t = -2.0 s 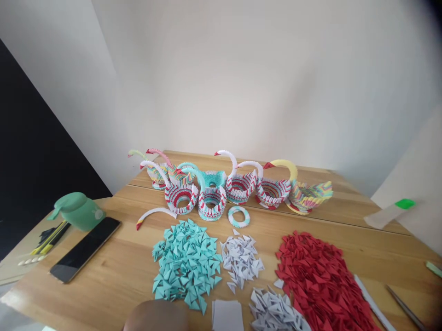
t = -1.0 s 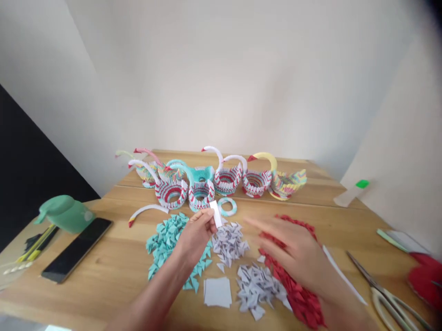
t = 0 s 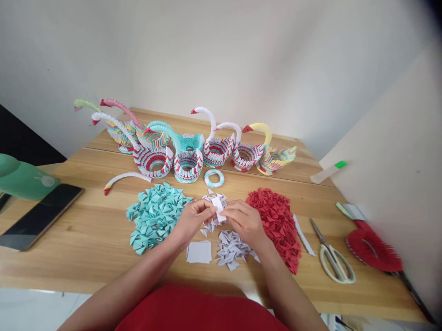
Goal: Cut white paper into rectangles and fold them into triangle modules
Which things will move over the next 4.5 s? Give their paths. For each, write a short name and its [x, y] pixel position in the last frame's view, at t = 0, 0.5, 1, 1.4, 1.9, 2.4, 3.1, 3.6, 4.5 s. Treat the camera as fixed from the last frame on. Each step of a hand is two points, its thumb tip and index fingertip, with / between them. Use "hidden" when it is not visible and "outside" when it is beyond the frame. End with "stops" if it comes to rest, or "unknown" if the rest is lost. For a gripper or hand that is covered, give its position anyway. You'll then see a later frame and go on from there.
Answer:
left hand: [219, 208]/[215, 216] [219, 213]/[220, 221] [219, 215]/[219, 223] [223, 217]/[222, 218] [218, 213]/[219, 218] [224, 217]/[222, 225] [222, 216]/[222, 223] [221, 212]/[219, 215] [219, 208]/[216, 219]
right hand: [227, 214]/[217, 216] [225, 211]/[224, 213] [224, 210]/[223, 204] [227, 210]/[226, 210] [225, 213]/[225, 212] [228, 213]/[227, 217] [227, 212]/[225, 219] [228, 211]/[222, 209] [226, 213]/[218, 215]

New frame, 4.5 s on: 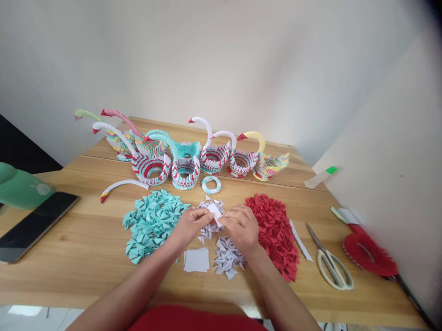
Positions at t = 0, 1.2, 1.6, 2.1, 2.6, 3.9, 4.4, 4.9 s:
right hand: [223, 218]/[215, 220] [223, 213]/[222, 209] [220, 214]/[220, 200] [222, 215]/[221, 216] [222, 214]/[219, 213] [224, 219]/[211, 218] [224, 218]/[214, 217] [223, 217]/[215, 217]

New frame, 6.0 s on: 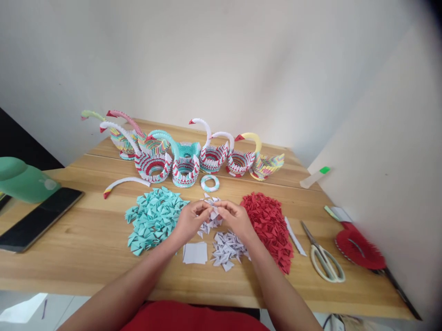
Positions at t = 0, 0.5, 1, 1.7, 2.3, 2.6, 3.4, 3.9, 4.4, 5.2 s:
small white paper piece: [213, 213] [214, 213] [214, 213] [214, 214] [216, 215] [215, 213] [215, 204] [219, 209] stops
right hand: [219, 207]/[215, 205] [216, 210]/[214, 209] [217, 210]/[216, 212] [218, 211]/[217, 214] [219, 210]/[218, 214] [220, 208]/[218, 209] [219, 208]/[220, 210] [223, 204]/[223, 212] [222, 206]/[222, 213] [216, 210]/[221, 217]

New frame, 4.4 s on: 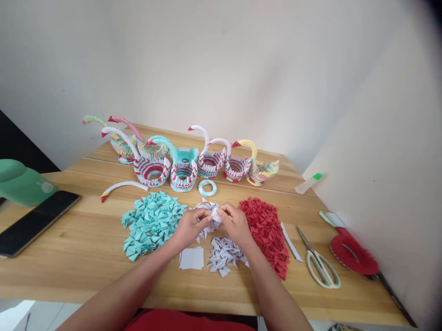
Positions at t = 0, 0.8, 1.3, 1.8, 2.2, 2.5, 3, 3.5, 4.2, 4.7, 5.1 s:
right hand: [219, 210]/[219, 217] [213, 214]/[218, 221] [221, 206]/[215, 212] [218, 212]/[211, 210] [213, 214]/[214, 220] stops

